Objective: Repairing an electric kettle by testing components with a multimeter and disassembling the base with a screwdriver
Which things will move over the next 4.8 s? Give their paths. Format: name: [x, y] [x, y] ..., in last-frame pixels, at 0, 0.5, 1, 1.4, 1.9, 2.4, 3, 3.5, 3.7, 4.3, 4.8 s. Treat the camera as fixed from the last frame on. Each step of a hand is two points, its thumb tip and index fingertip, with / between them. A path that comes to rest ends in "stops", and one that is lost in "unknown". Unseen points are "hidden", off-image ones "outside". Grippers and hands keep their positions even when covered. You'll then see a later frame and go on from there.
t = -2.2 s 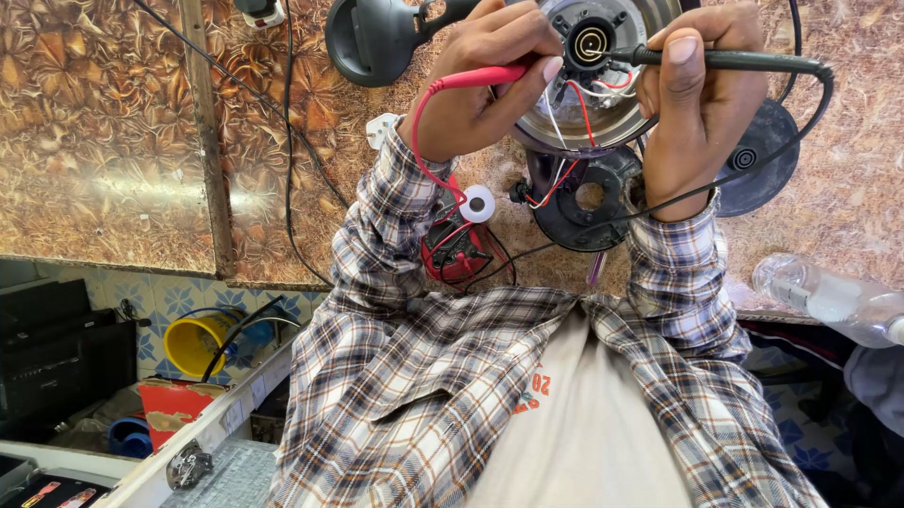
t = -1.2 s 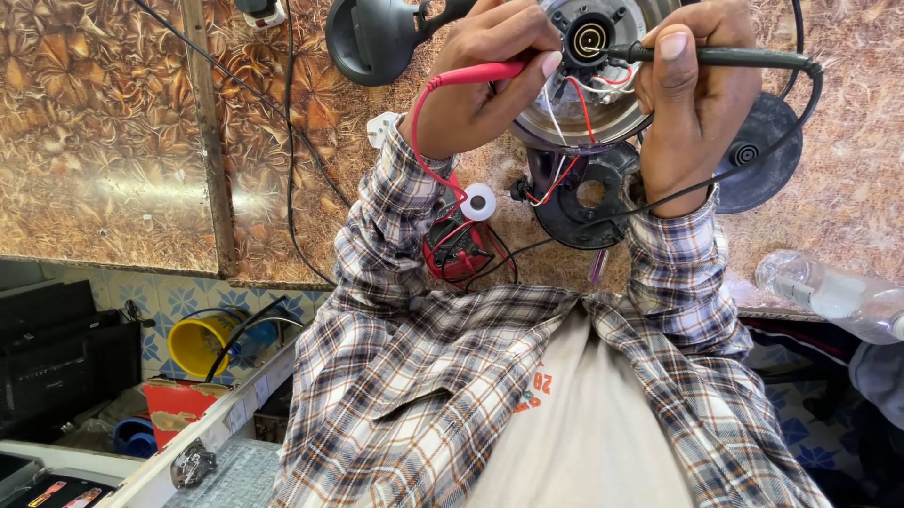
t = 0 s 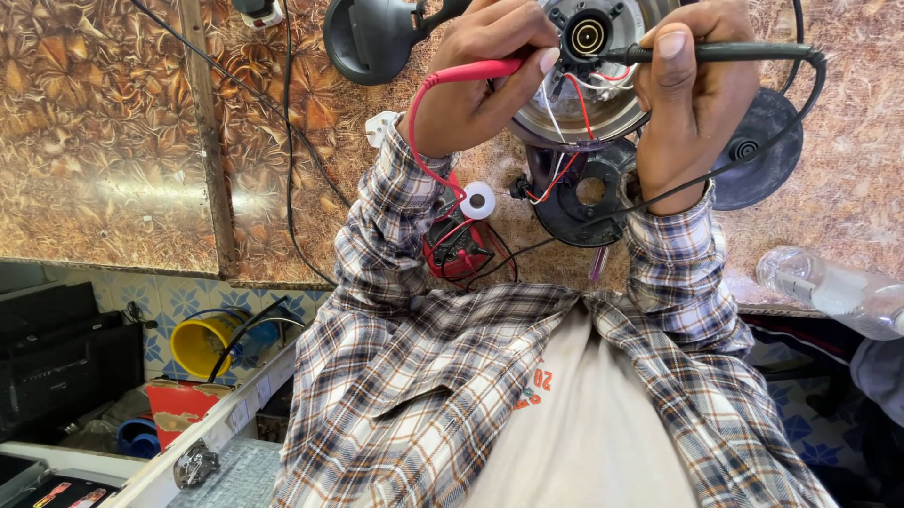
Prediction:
red multimeter probe: [483, 69] [465, 58] [463, 58] [466, 55] [472, 57] [480, 59] [482, 59] [481, 57] [481, 57] [463, 56] [489, 282]
black multimeter probe: [713, 52] [716, 77] [710, 88] [707, 83] [710, 82] [708, 81] [708, 84] [707, 83] [706, 83] [728, 89] [494, 194]
left hand: [547, 47]/[539, 67] [542, 39]/[541, 57] [547, 43]/[547, 53] [552, 40]/[549, 52] [559, 46]/[553, 55] [565, 51]/[560, 57] [564, 50]/[563, 58] [564, 51]/[560, 56] [564, 47]/[560, 58] [542, 50]/[553, 53] [530, 266]/[552, 254]
right hand: [680, 31]/[657, 47] [699, 50]/[674, 72] [701, 57]/[673, 78] [698, 52]/[669, 73] [704, 51]/[678, 74] [701, 51]/[676, 78] [700, 54]/[673, 77] [701, 53]/[674, 77] [700, 53]/[675, 79] [708, 68]/[684, 65] [555, 307]/[523, 286]

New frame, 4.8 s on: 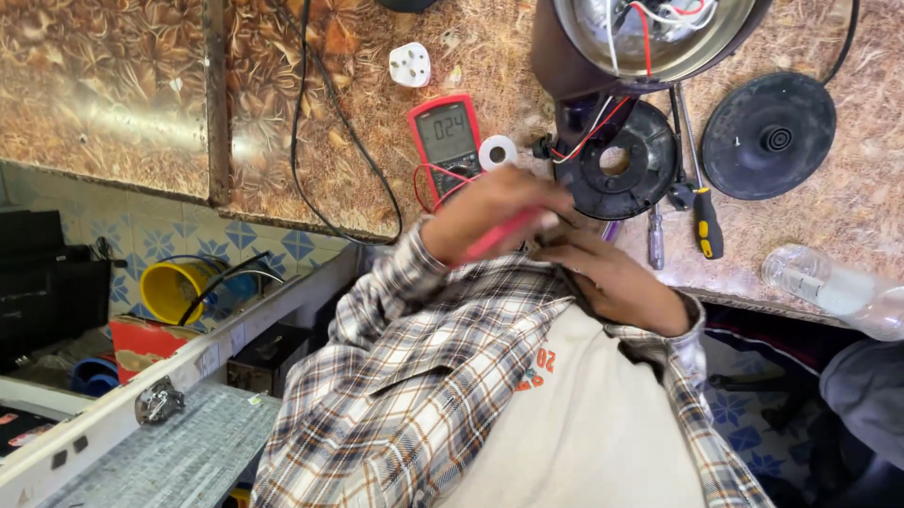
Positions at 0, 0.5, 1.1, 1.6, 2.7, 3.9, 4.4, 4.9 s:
red multimeter probe: [501, 233] [355, 166] [358, 59] stops
black multimeter probe: [518, 143] [390, 190] [350, 148] [344, 134] stops
purple electric kettle body: [636, 35] [636, 35] [636, 35] outside outside stops
small black wired switch: [544, 147] [544, 147] [544, 147] hidden [626, 127] [651, 135] [650, 147] [636, 160]
left hand: [552, 214]/[576, 206] [393, 149]/[412, 142] [335, 81]/[346, 59] [574, 152]/[581, 116] [597, 103]/[612, 93] [612, 113]/[621, 102] [618, 117]/[619, 113] [597, 116]/[594, 118]
right hand: [563, 270]/[534, 244] [594, 209]/[583, 190] outside [761, 42]/[770, 1] [614, 182]/[658, 142] [633, 162]/[661, 136] [629, 153]/[660, 131] [613, 160]/[636, 145]

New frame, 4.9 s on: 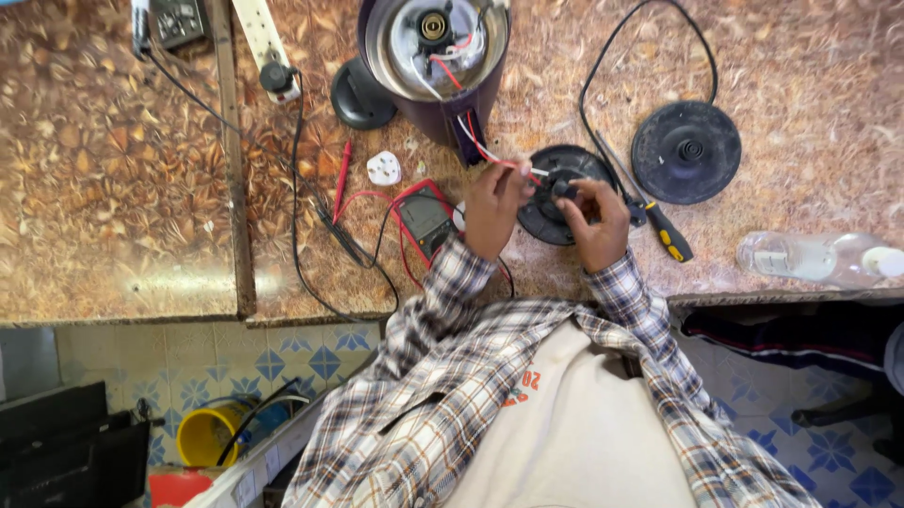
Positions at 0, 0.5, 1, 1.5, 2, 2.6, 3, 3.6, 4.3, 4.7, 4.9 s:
purple electric kettle body: [435, 59] [448, 58] [452, 78] [463, 106] [461, 114] [461, 111] [459, 115] [433, 143] [428, 132] stops
round black kettle bottom cover: [565, 195] [565, 195] [565, 195] [565, 195] [559, 189] [583, 109] [572, 142] [485, 79] [468, 72] [467, 58] [494, 150]
small black wired switch: [562, 188] [540, 211] [495, 202] stops
left hand: [524, 166]/[527, 169] [485, 150]/[479, 123] [498, 154]/[492, 142] [490, 159]/[491, 156] [489, 170]/[480, 151] [484, 158]/[494, 146] [480, 177]/[491, 172] [461, 194]/[470, 191] [438, 145]/[393, 101] [441, 158]/[397, 113] [432, 188]/[384, 139]
right hand: [559, 199]/[572, 182] [540, 222]/[549, 204] [533, 233]/[531, 219] [611, 238]/[619, 193] [587, 223]/[618, 190] [615, 145]/[618, 141] [608, 144]/[613, 142] [542, 113]/[540, 111] [556, 80]/[553, 41] [542, 95]/[565, 40] [533, 112]/[557, 94]

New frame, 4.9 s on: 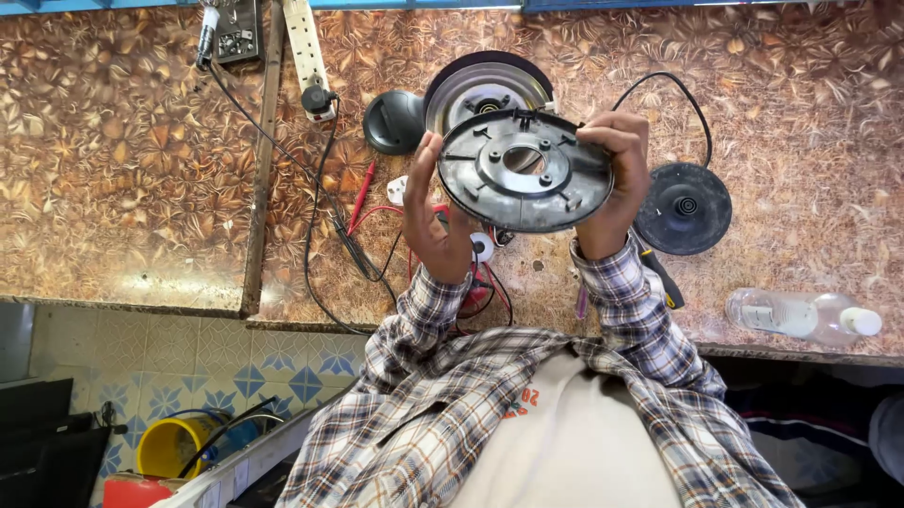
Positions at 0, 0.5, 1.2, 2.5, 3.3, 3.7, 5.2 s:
purple electric kettle body: [489, 110] [489, 110] [489, 110] [489, 110] [489, 109] [474, 45] [483, 51]
round black kettle bottom cover: [525, 169] [522, 170] [524, 179] [486, 112] [489, 110] [487, 91] [504, 67]
left hand: [462, 200]/[425, 152] [453, 200]/[428, 158] [437, 200]/[430, 183] [414, 101]/[423, 101] [468, 141]/[451, 104] [468, 136]/[443, 96] [469, 211]/[446, 124]
right hand: [558, 145]/[581, 133] [564, 147]/[577, 146] [584, 147]/[591, 135] [547, 110]/[547, 94] [544, 116]/[533, 85] [550, 112]/[534, 78] [567, 168]/[571, 99]

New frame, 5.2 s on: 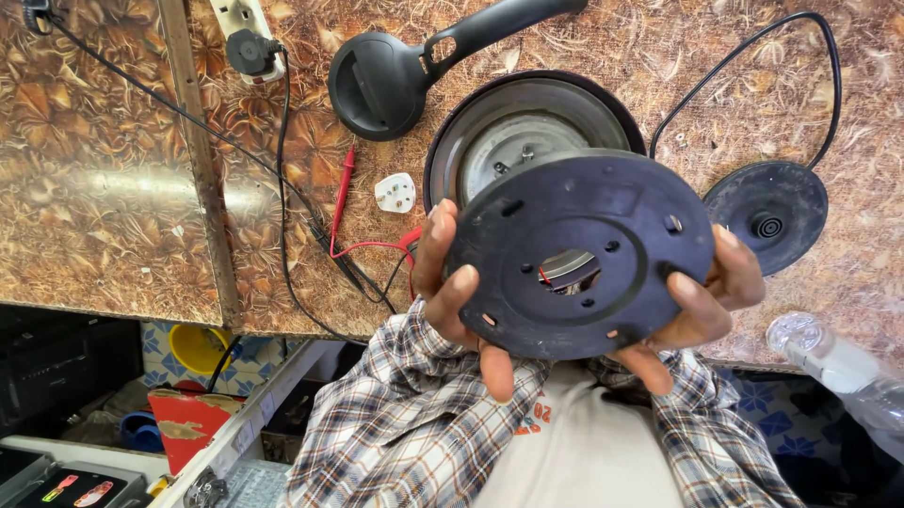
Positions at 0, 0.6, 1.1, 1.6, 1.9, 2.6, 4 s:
purple electric kettle body: [534, 162] [534, 196] [547, 204] [538, 267] [527, 284] [540, 278] [540, 278]
round black kettle bottom cover: [576, 257] [537, 187] [552, 188] [543, 217] [539, 224] [536, 282] [495, 270]
left hand: [497, 397]/[466, 275] [411, 279]/[427, 146] [446, 252]/[464, 139] [395, 247]/[420, 145] [436, 256]/[416, 206] [425, 297]/[384, 264] [409, 355]/[389, 277]
right hand: [649, 393]/[678, 277] [624, 305]/[631, 209] [637, 282]/[638, 214] [645, 292]/[629, 229] [640, 281]/[668, 228] [652, 361]/[714, 373] [585, 460]/[573, 446]

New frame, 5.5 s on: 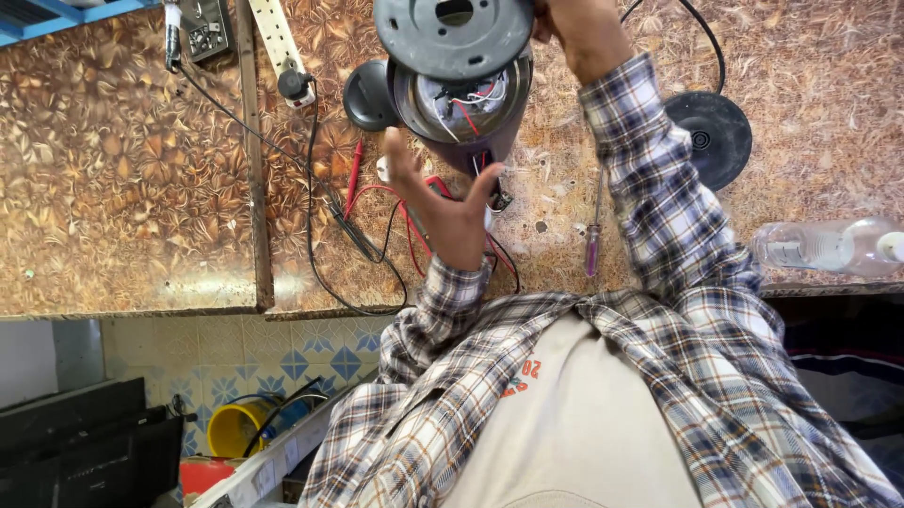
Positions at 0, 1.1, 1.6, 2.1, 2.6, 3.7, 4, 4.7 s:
purple electric kettle body: [460, 102] [480, 112] [477, 119] [475, 121] [478, 122] [488, 134] stops
round black kettle bottom cover: hidden [481, 59] [479, 60] [479, 62] [483, 64] [490, 125] stops
left hand: [497, 164]/[395, 137] [438, 119]/[398, 54] [427, 114]/[398, 52] [426, 113]/[401, 57] [410, 71]/[410, 54] [418, 147]/[425, 102] [417, 147]/[424, 104] [423, 141]/[424, 102]

